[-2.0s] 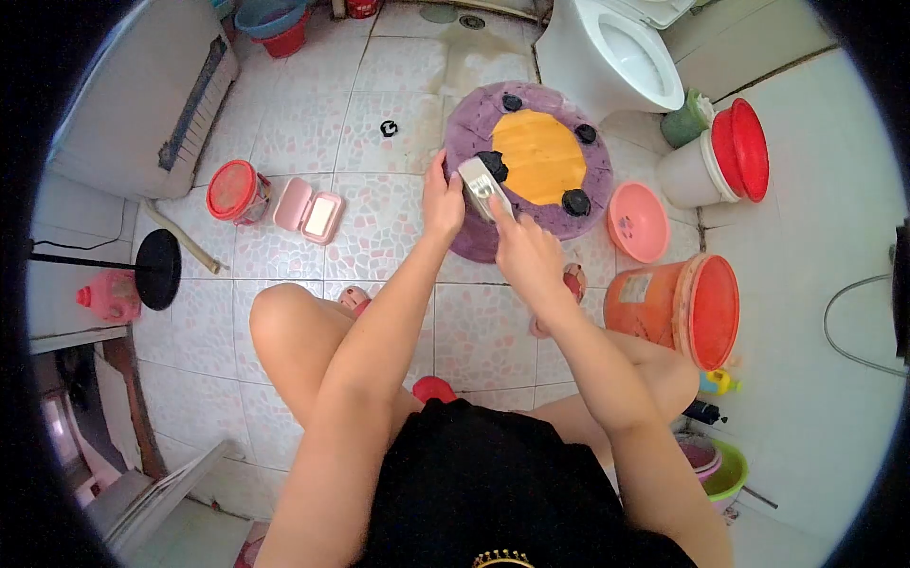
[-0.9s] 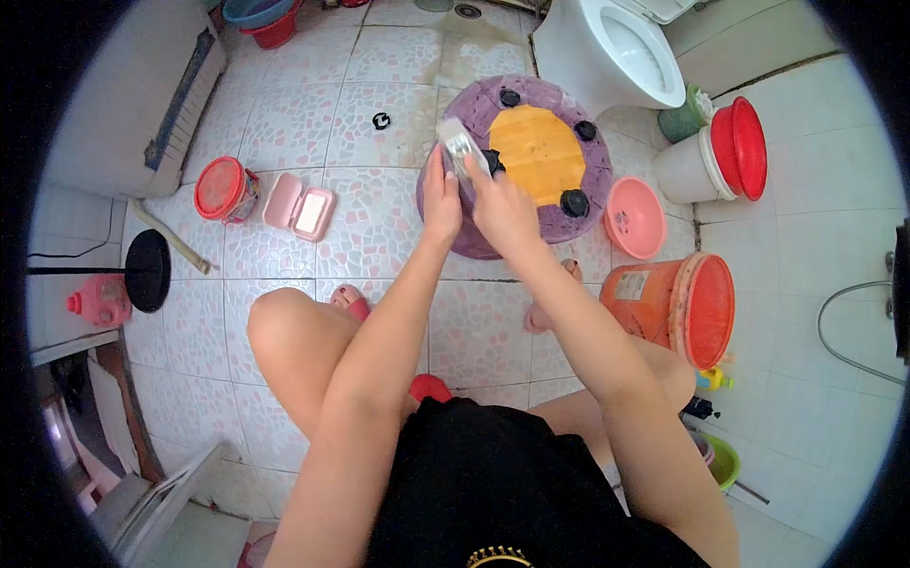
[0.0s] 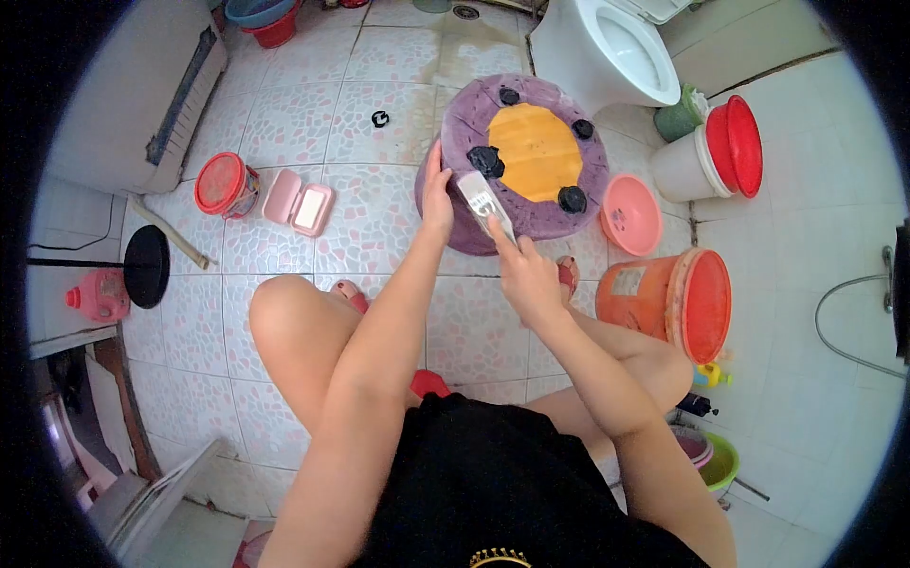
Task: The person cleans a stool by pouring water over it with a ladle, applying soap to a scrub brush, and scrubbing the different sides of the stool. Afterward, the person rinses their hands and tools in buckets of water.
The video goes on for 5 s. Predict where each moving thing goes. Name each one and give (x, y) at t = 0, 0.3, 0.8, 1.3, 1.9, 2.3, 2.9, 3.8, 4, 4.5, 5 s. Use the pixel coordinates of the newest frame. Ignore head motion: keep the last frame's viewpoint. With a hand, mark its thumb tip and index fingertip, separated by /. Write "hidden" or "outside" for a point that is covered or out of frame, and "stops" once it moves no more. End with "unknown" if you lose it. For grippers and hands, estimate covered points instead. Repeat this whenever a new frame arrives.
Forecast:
purple round stool with yellow base: (518, 162) (516, 162) (520, 163) (520, 161) (528, 163) (539, 166) (550, 170) (549, 171) (549, 172) (543, 168) (536, 159)
gray-handled scrub brush: (489, 209) (446, 132) (498, 206) (485, 182) (477, 170) (560, 238) (530, 234) (538, 231) (575, 240) (533, 229) (461, 120)
left hand: (443, 163)/(442, 141) (423, 155)/(445, 143) (421, 150)/(443, 137) (424, 147)/(447, 137) (441, 151)/(436, 137) (480, 174)/(478, 141) (473, 170)/(477, 142) (473, 173)/(467, 139) (473, 173)/(462, 138) (464, 170)/(443, 138) (441, 154)/(434, 135)
right hand: (511, 258)/(493, 222) (455, 161)/(444, 128) (517, 255)/(504, 218) (503, 226)/(489, 192) (487, 212)/(478, 177) (558, 280)/(564, 245) (537, 283)/(536, 237) (548, 273)/(545, 234) (577, 279)/(580, 245) (537, 276)/(533, 237) (458, 154)/(457, 120)

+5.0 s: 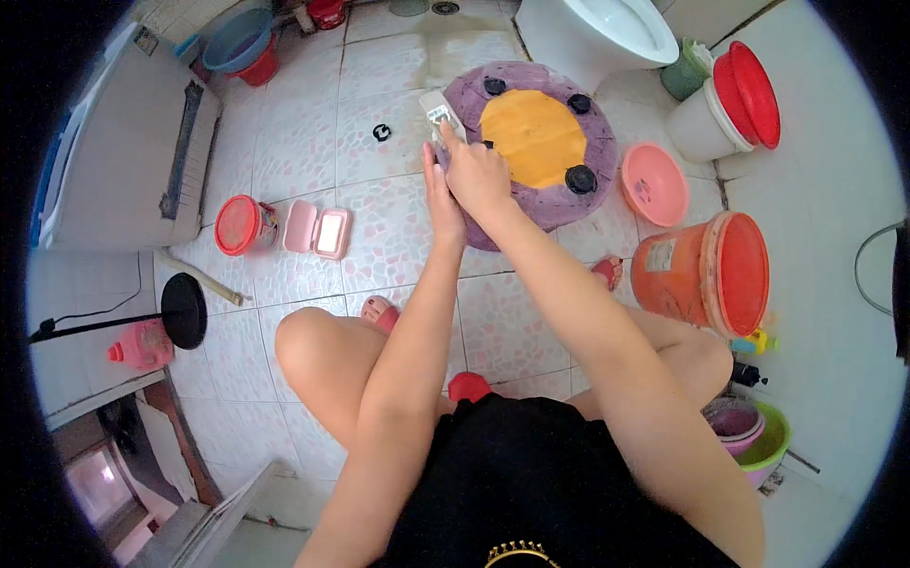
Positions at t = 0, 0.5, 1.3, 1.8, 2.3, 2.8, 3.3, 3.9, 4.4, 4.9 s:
gray-handled scrub brush: (446, 125) (496, 195) (452, 156) (454, 125) (534, 208) (606, 167) (593, 158) (580, 130) (601, 135) (510, 213)
left hand: (432, 164)/(424, 144) (432, 159)/(431, 140) (427, 159)/(430, 140) (425, 160)/(427, 139) (460, 159)/(430, 136) (439, 116)/(433, 126) (408, 149)/(382, 145) (467, 162)/(426, 157) (492, 188)/(450, 164) (451, 120)/(426, 105)
right hand: (450, 160)/(443, 125) (522, 246)/(497, 206) (473, 194)/(455, 161) (465, 154)/(451, 128) (561, 252)/(545, 214) (613, 199)/(619, 187) (602, 189)/(607, 177) (588, 154)/(592, 150) (603, 157)/(601, 156) (516, 245)/(517, 245)

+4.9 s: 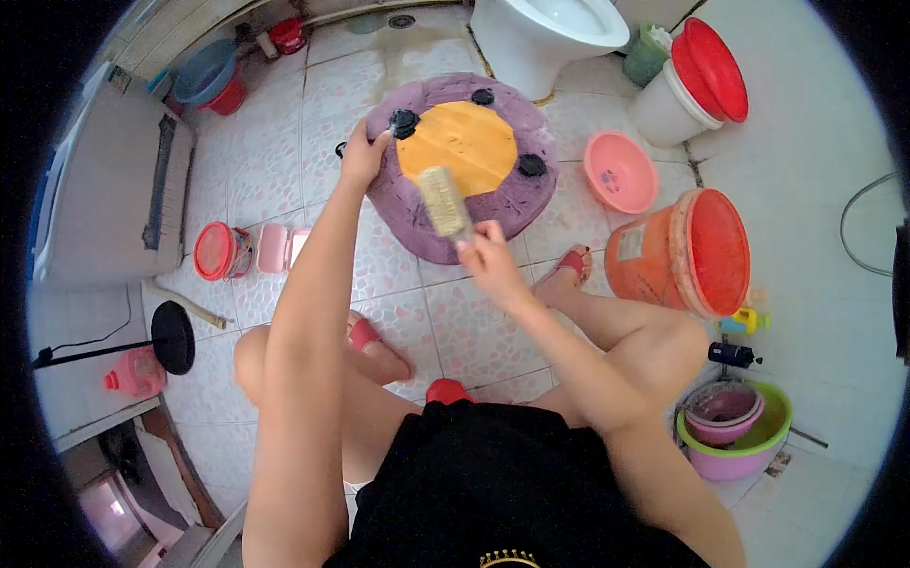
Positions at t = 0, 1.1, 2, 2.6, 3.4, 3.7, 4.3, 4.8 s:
purple round stool with yellow base: (458, 162) (454, 165) (443, 167) (449, 168) (450, 168) (452, 164) (468, 165) (482, 162)
gray-handled scrub brush: (452, 216) (427, 226) (460, 236) (401, 195) (455, 231) (389, 194) (497, 160) (497, 158)
left hand: (391, 133)/(369, 121) (391, 221)/(410, 206) (378, 211)/(399, 187) (375, 214)/(403, 191) (377, 207)/(383, 190) (375, 210)/(402, 195) (431, 215)/(458, 191) (445, 210)/(445, 194)
right hand: (459, 247)/(463, 247) (461, 260)/(431, 233) (500, 272)/(466, 241) (426, 230)/(406, 200) (499, 266)/(460, 239) (417, 225)/(400, 193) (507, 183)/(517, 166) (509, 183)/(518, 171)

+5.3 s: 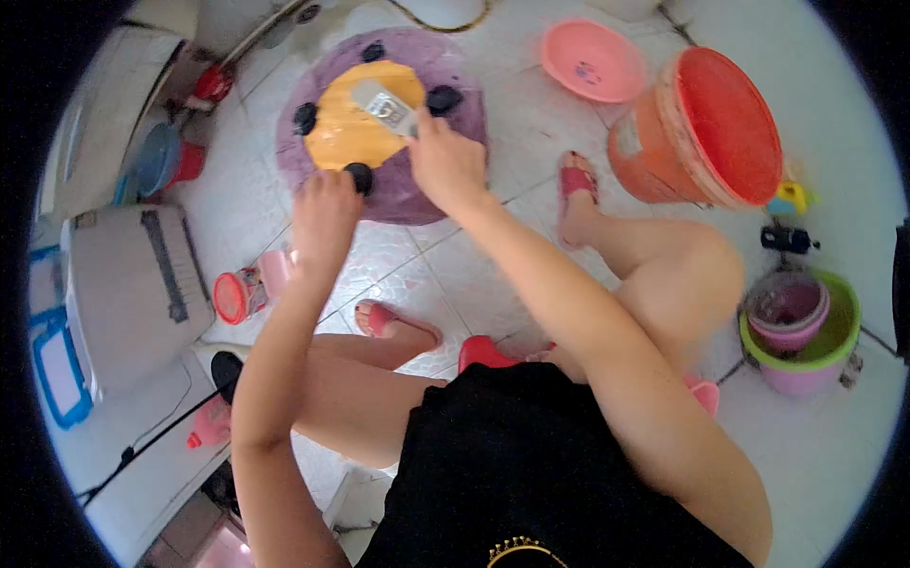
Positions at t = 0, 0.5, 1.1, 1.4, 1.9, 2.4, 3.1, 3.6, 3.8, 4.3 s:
purple round stool with yellow base: (380, 125) (357, 139) (350, 147) stops
left hand: (355, 199)/(342, 189) (362, 202)/(363, 199) (355, 197)/(341, 164) (365, 195)/(346, 164) (365, 196)/(346, 165) (367, 197)/(342, 164) (369, 202)/(343, 161) (359, 198)/(329, 167) stops
right hand: (411, 141)/(424, 111) (377, 206)/(375, 180) (368, 189)/(375, 169) (376, 186)/(380, 170) (380, 178)/(383, 190) (377, 179)/(383, 175) (384, 176)/(378, 162) (399, 149)/(396, 112) (363, 193)/(385, 189) (361, 173)/(362, 194)

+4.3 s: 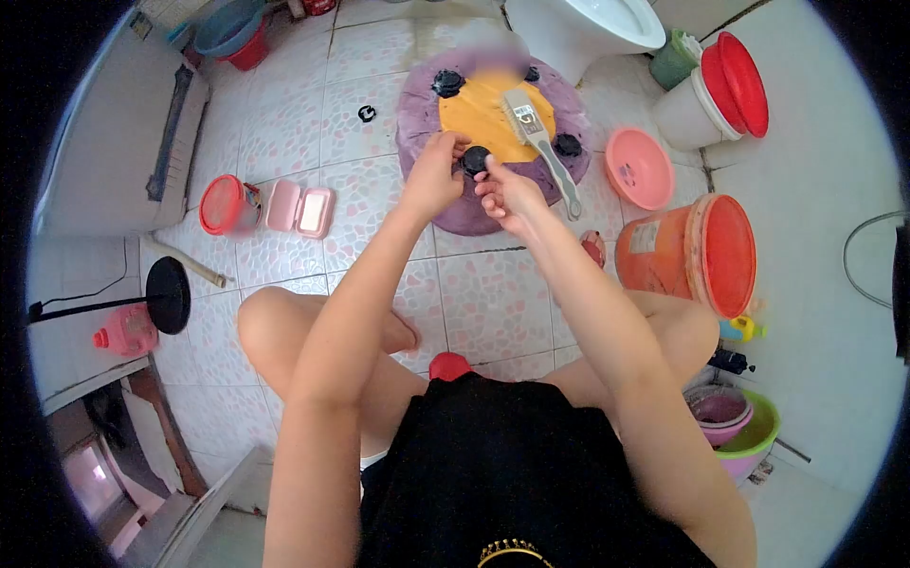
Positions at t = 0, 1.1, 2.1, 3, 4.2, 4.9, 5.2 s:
gray-handled scrub brush: (537, 141) (537, 141) (529, 125) (538, 191) (546, 189) (548, 200) (541, 202)
left hand: (454, 173)/(464, 143) (470, 178)/(471, 146) (473, 176)/(479, 141) (484, 174)/(495, 146) (502, 193)/(493, 147) stops
right hand: (488, 159)/(478, 176) (490, 168)/(501, 169) (516, 153)/(522, 140) (551, 232)/(549, 202) (549, 233)/(553, 203) (548, 248)/(556, 216) (551, 248)/(557, 214)

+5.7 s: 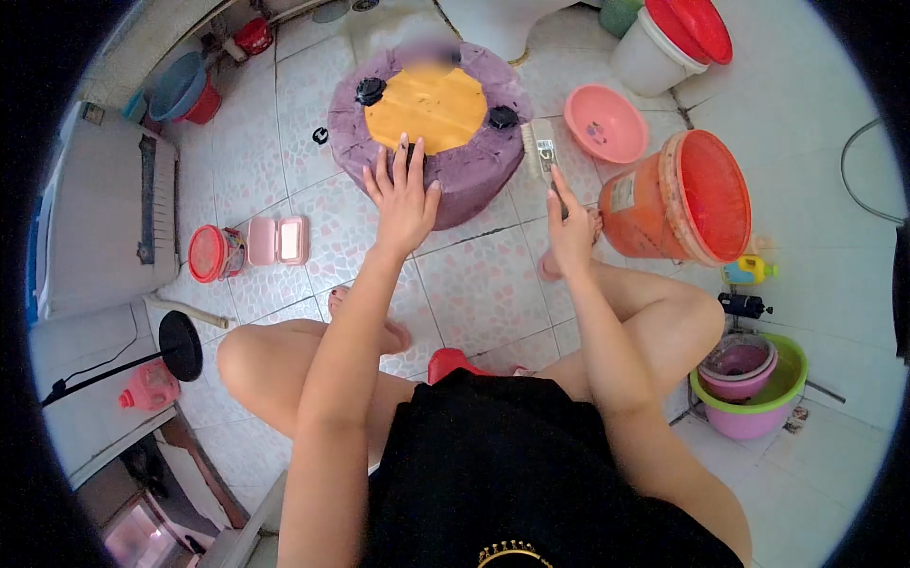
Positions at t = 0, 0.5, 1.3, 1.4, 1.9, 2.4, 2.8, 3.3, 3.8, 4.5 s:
gray-handled scrub brush: (546, 160) (509, 184) (511, 190) (519, 190) (522, 196) (523, 202) (521, 210) (508, 211) (537, 218) (552, 223)
left hand: (434, 187)/(419, 144) (482, 183)/(464, 168) (469, 186)/(457, 182) (462, 186)/(450, 182) (471, 193)/(449, 182) (460, 190)/(447, 185) (494, 202)/(478, 186) (481, 197)/(474, 194) (470, 181)/(464, 183) (531, 207)/(524, 204)
right hand: (549, 191)/(555, 163) (527, 218)/(518, 192) (533, 227)/(515, 200) (541, 224)/(520, 201) (546, 227)/(526, 214) (547, 237)/(525, 214) (546, 240)/(522, 224) (527, 242)/(511, 226) (556, 249)/(538, 228) (567, 253)/(551, 230)

